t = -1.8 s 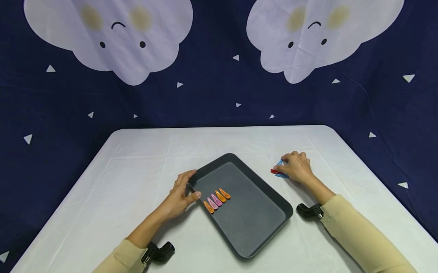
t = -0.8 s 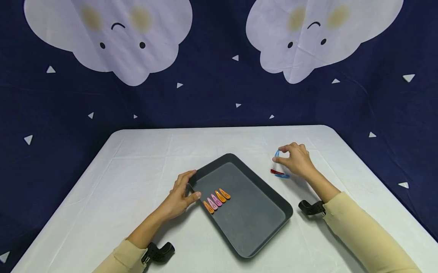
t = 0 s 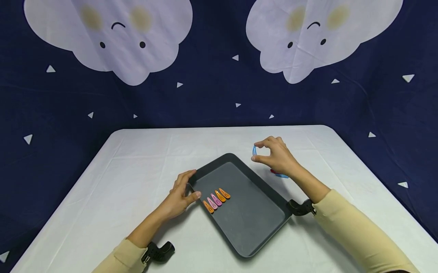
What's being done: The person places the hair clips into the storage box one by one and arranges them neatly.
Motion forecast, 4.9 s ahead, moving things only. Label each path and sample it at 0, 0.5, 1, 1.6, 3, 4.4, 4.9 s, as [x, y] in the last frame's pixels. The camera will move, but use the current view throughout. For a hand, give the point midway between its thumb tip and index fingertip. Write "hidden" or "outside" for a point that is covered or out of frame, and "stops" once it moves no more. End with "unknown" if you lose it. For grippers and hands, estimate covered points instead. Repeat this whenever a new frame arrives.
blue hair clip: [255, 151] [239, 162] [232, 176] [228, 185] [229, 189] stops
right hand: [254, 152] [239, 163] [231, 177] [228, 187] [228, 192] [232, 171] [247, 159]

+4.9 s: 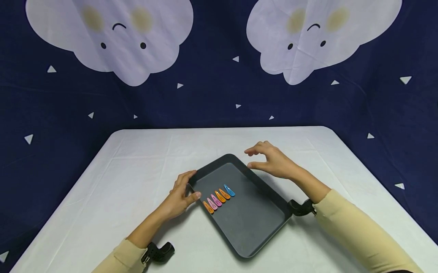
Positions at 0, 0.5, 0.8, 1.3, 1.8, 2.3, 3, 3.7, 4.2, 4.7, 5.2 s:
blue hair clip: [282, 177] [282, 177] [282, 177] [282, 177] [282, 177] [281, 177] [281, 175] [281, 176] [279, 171] [270, 163] [257, 162]
right hand: [248, 160] [265, 161] [271, 164] [281, 173] [284, 178] [282, 182] [282, 175] [281, 176] [279, 171] [270, 164] [257, 163]

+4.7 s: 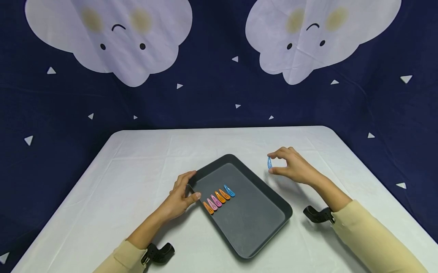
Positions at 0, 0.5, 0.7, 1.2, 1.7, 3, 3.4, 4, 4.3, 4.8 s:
blue hair clip: [270, 163] [257, 162] [252, 164] [240, 169] [235, 177] [233, 188] stops
right hand: [269, 164] [257, 163] [251, 164] [239, 170] [235, 178] [231, 188] [231, 189] [232, 185] [233, 178] [246, 164]

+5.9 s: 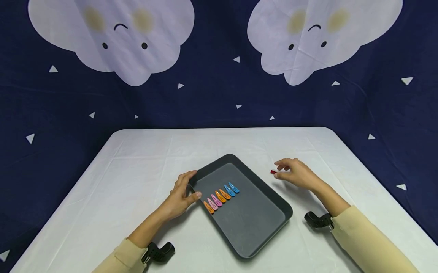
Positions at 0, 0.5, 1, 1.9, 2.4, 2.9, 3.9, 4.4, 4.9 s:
red hair clip: [274, 172] [277, 172] [280, 172] [280, 171] [277, 167] [268, 161] [248, 163] [242, 168] [239, 173]
right hand: [276, 170] [280, 173] [278, 172] [279, 171] [277, 168] [267, 163] [248, 165] [241, 169] [238, 174]

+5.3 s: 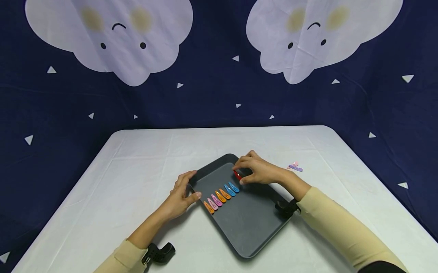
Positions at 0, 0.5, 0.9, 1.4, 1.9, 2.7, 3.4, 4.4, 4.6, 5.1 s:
red hair clip: [237, 176] [237, 179] [237, 182] stops
right hand: [237, 176] [236, 179] [235, 182] [236, 185] [236, 186] [237, 178] [251, 162] [283, 155] [287, 157] [294, 165]

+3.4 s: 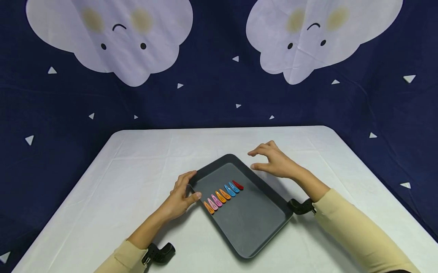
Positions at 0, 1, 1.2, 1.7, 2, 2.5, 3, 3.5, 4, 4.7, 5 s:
right hand: [251, 162] [283, 156] [287, 158] [294, 166] [294, 168] [291, 169] [295, 166] stops

